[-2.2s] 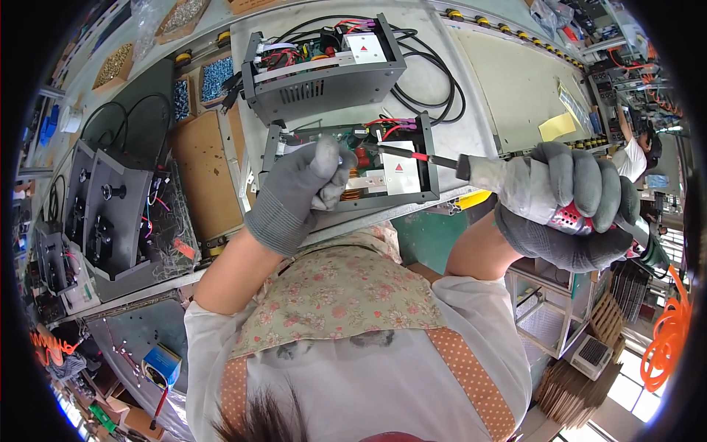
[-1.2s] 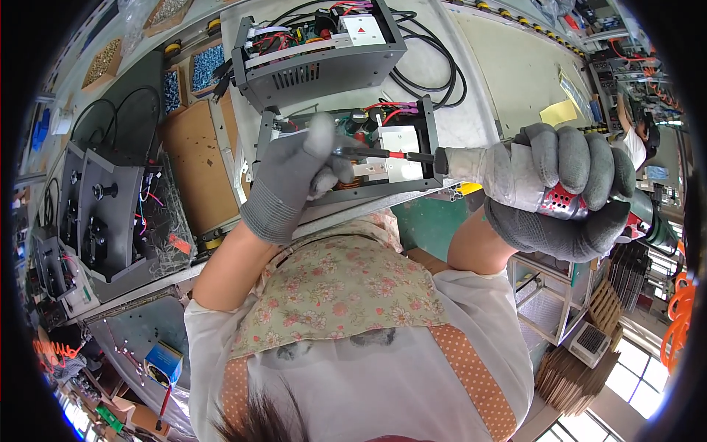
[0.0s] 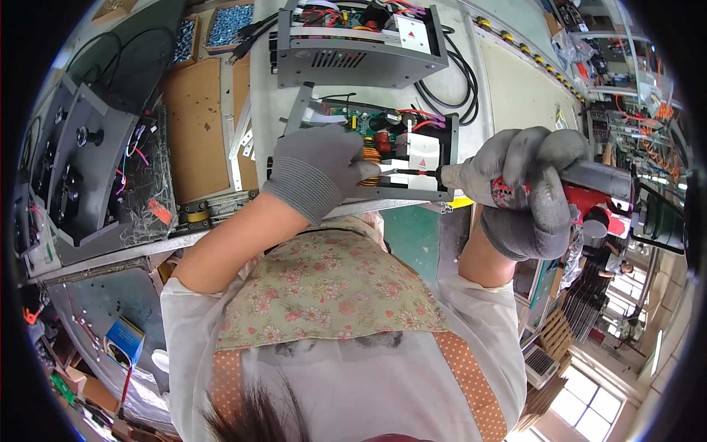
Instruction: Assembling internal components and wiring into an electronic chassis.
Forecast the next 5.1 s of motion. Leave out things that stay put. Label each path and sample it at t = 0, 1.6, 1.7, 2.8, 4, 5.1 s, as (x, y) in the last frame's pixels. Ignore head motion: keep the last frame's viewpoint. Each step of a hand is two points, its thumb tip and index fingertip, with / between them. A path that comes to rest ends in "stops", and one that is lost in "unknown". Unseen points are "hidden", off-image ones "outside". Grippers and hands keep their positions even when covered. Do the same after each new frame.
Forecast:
red and gray pneumatic screwdriver: (541, 193) (564, 217) (564, 215) (569, 219) (548, 201) (573, 187)
left hand: (370, 167)/(345, 157) (362, 116)/(373, 139) (360, 115)/(374, 140) (350, 96)/(369, 119) (362, 117)/(368, 128) (371, 122)/(375, 138)
right hand: (541, 193)/(548, 165) (610, 256)/(639, 224) (608, 256)/(634, 224) (607, 254)/(641, 223) (525, 200)/(546, 169) (525, 174)/(556, 127)

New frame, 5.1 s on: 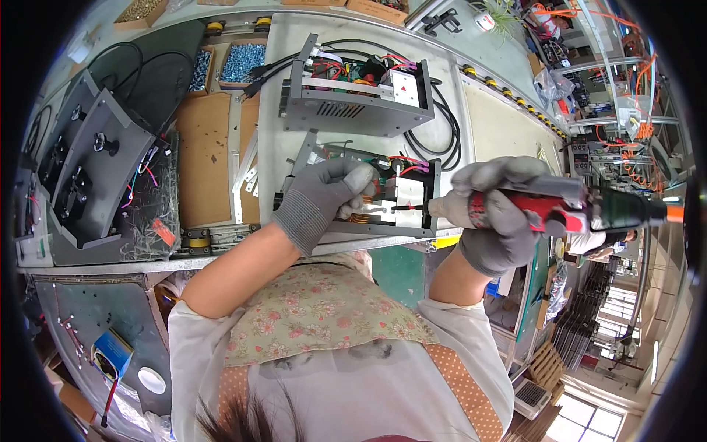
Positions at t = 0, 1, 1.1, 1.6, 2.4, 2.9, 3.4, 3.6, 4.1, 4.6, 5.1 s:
red and gray pneumatic screwdriver: (530, 210) (536, 187) (537, 178) (508, 81) (471, 39) (452, 30) (453, 20) (457, 22) (529, 65) (523, 92) (517, 90)
left hand: (366, 166)/(369, 180) (368, 155)/(367, 166) (369, 144)/(368, 155) (358, 82)/(350, 105) (354, 86)/(341, 85) (347, 87)/(334, 83) (331, 71)/(341, 66) (331, 78)/(343, 71) (329, 69)/(338, 89) (321, 72)/(328, 81) (324, 73)/(333, 87)
right hand: (490, 205)/(514, 164) (564, 200)/(577, 159) (569, 193)/(581, 154) (512, 67)/(515, 49) (447, 25)/(451, 15) (425, 15)/(434, 8) (422, 14)/(426, 8) (428, 12)/(432, 6) (520, 45)/(515, 15) (530, 85)/(540, 58) (532, 82)/(534, 53)

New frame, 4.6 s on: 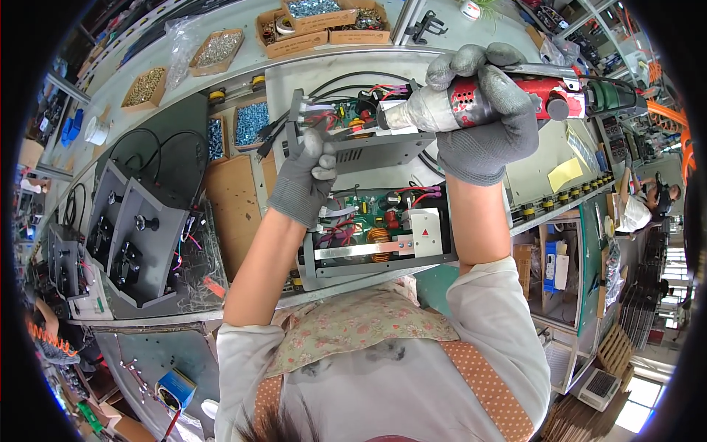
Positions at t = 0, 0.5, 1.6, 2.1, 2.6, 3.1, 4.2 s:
red and gray pneumatic screwdriver: (486, 102) (481, 102) (483, 82) (444, 60) (428, 47) (425, 39) (429, 249)
left hand: (307, 133)/(319, 137) (309, 134)/(324, 142) (264, 173)/(273, 160) (279, 175)/(284, 160) (237, 162)/(237, 151) (240, 112)/(240, 110) (397, 259)/(392, 232)
right hand: (492, 91)/(492, 53) (495, 85)/(485, 50) (471, 63)/(466, 52) (414, 42)/(415, 40) (404, 42)/(404, 33) (395, 45)/(398, 32) (423, 268)/(430, 218)

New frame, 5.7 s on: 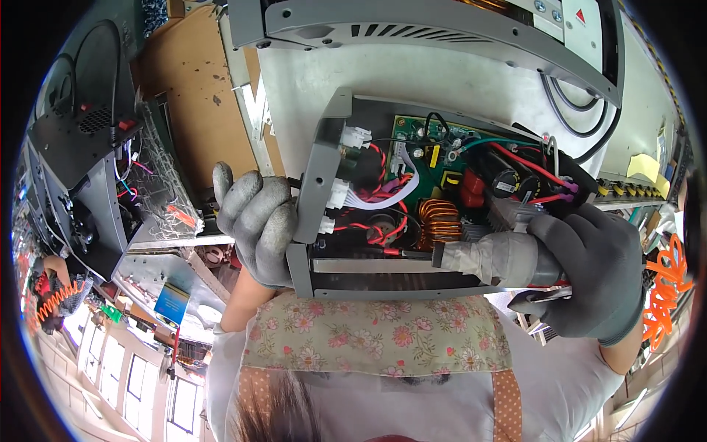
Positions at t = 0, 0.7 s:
right hand: (535, 297)/(542, 226) (521, 303)/(534, 231)

